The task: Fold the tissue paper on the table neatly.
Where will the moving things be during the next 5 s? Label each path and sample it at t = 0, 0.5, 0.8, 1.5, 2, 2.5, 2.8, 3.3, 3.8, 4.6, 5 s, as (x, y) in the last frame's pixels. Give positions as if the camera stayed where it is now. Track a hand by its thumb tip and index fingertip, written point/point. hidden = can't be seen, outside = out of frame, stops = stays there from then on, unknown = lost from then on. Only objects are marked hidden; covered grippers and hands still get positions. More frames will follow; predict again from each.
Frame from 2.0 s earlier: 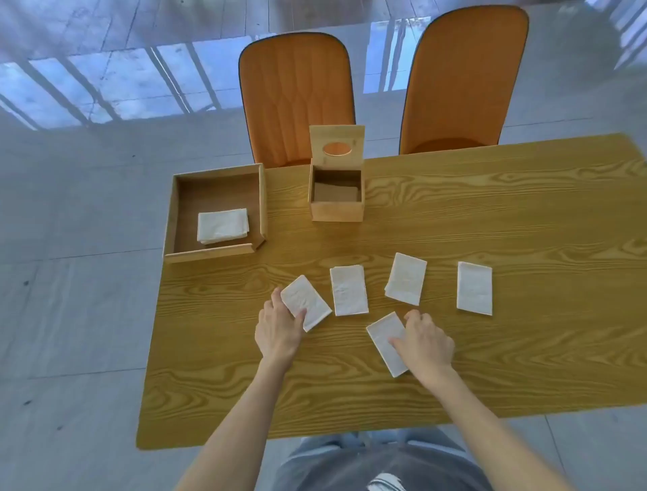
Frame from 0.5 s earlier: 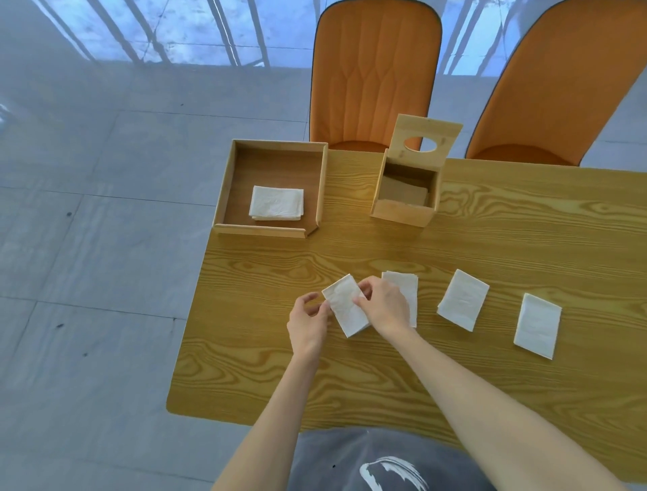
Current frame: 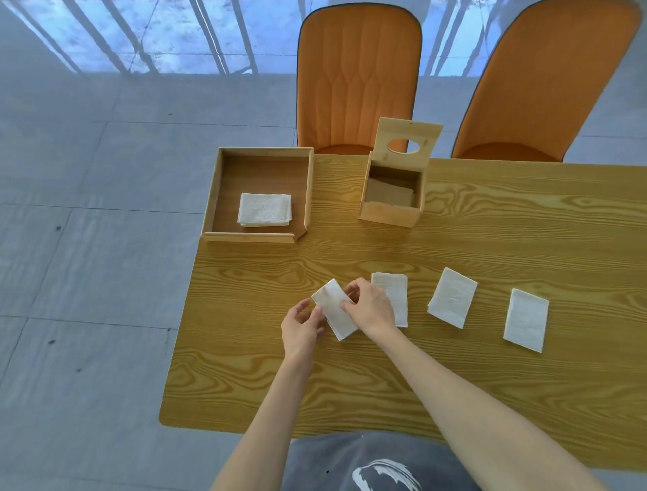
white folded tissue: (336, 309) (347, 310) (346, 309) (355, 314) hidden hidden hidden hidden hidden hidden hidden
white folded tissue: (391, 298) (391, 298) (386, 299) (379, 300) (366, 307) (385, 309) (396, 305) (399, 305) (402, 306) hidden hidden
white folded tissue: (453, 298) (453, 298) (453, 298) (453, 298) (453, 298) (453, 298) (453, 298) (451, 295) (438, 294) (399, 304) (402, 307)
left hand: (322, 305)/(312, 302) (338, 305)/(335, 301) (334, 304)/(330, 300) (342, 297)/(356, 301) (361, 309)/(352, 300) (379, 313)/(364, 298) (388, 308)/(373, 294) (390, 306)/(376, 294) (392, 305)/(378, 293) (388, 301)/(380, 295) (398, 312)/(381, 298)
right hand: (341, 300)/(347, 291) (384, 289)/(396, 286) (392, 296)/(411, 294) (390, 297)/(392, 293) (376, 301)/(379, 301) (407, 302)/(412, 291) (466, 293)/(472, 288) (458, 296)/(473, 300) (449, 292)/(465, 295) (412, 304)/(415, 304) (425, 301)/(434, 299)

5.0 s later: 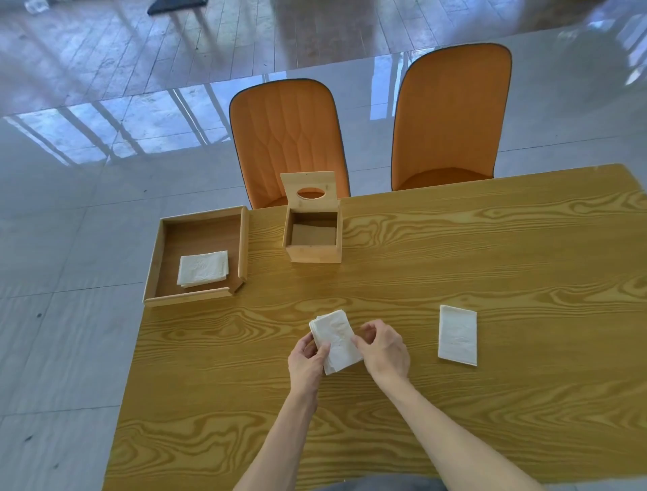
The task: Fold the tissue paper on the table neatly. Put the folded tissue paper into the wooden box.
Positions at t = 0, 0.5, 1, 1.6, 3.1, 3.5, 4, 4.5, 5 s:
white folded tissue: (337, 341) (363, 342) (365, 344) hidden hidden hidden hidden hidden hidden
white folded tissue: (458, 335) (456, 333) (444, 327) (365, 339) (336, 346) (335, 338) (330, 324) (306, 221) (311, 234)
left hand: (330, 347)/(317, 336) (355, 346)/(342, 333) (357, 348)/(342, 336) (354, 339)/(344, 334) (324, 356)/(324, 343) (317, 344)/(320, 333) (309, 327)/(312, 318) (281, 212)/(284, 209) (289, 220)/(290, 222)
right hand: (354, 332)/(365, 328) (463, 331)/(481, 327) (459, 326)/(462, 324) (376, 332)/(381, 328) (348, 350)/(347, 341) (352, 342)/(350, 333) (348, 328)/(346, 319) (321, 215)/(321, 214) (324, 219)/(330, 227)

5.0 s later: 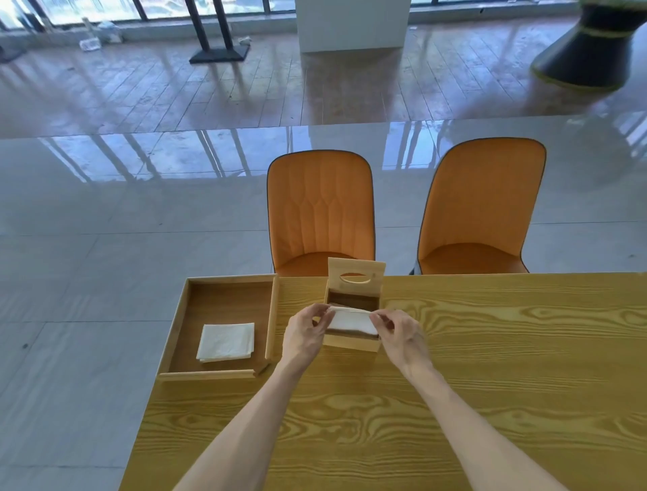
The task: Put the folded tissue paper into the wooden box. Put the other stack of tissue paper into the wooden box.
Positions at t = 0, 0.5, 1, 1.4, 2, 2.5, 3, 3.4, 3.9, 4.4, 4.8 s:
stack of white tissues: (225, 342) (225, 342) (225, 342) (225, 342) (229, 340) (229, 344) (249, 367) (313, 410) (348, 437) (349, 432) (353, 405)
left hand: (333, 308)/(331, 307) (329, 303)/(320, 300) (272, 313)/(268, 312) (203, 338)/(185, 327) (206, 334)/(190, 333) (215, 343)/(214, 342) (234, 368)/(243, 362) (299, 421)/(299, 411) (340, 453)/(345, 432) (336, 447)/(342, 423) (336, 408)/(341, 399)
right hand: (372, 312)/(374, 317) (376, 314)/(381, 304) (328, 313)/(333, 306) (238, 333)/(256, 315) (235, 328)/(246, 335) (237, 331)/(245, 334) (248, 376)/(268, 333) (321, 435)/(322, 410) (367, 451)/(365, 432) (368, 441)/(362, 429) (372, 409)/(368, 401)

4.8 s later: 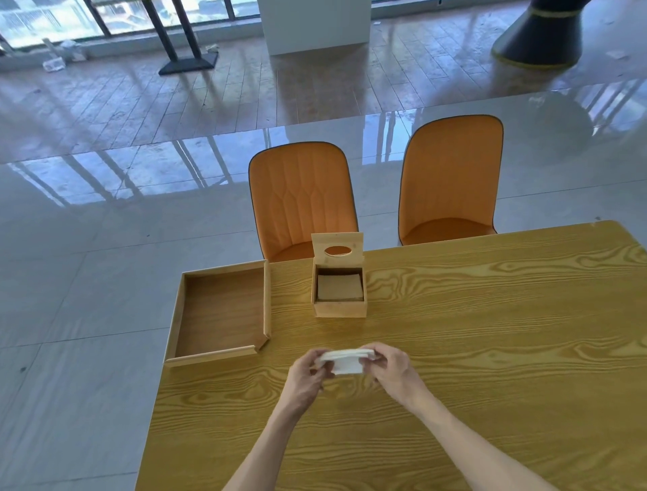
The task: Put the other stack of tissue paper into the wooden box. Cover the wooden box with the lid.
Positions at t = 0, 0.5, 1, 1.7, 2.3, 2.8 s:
stack of white tissues: (347, 361) (338, 279) (339, 281) (339, 282) (339, 282) hidden
wooden box lid with oval hole: (338, 250) (338, 250) (338, 250) (338, 250) (338, 253) (339, 272)
left hand: (331, 365)/(335, 357) (322, 264)/(320, 267) (321, 265)/(318, 269) (307, 240)/(310, 253) (315, 234)/(310, 254) (320, 279)/(311, 283)
right hand: (363, 362)/(359, 356) (354, 269)/(357, 274) (356, 265)/(362, 264) (374, 238)/(377, 246) (364, 230)/(368, 253) (361, 274)/(368, 275)

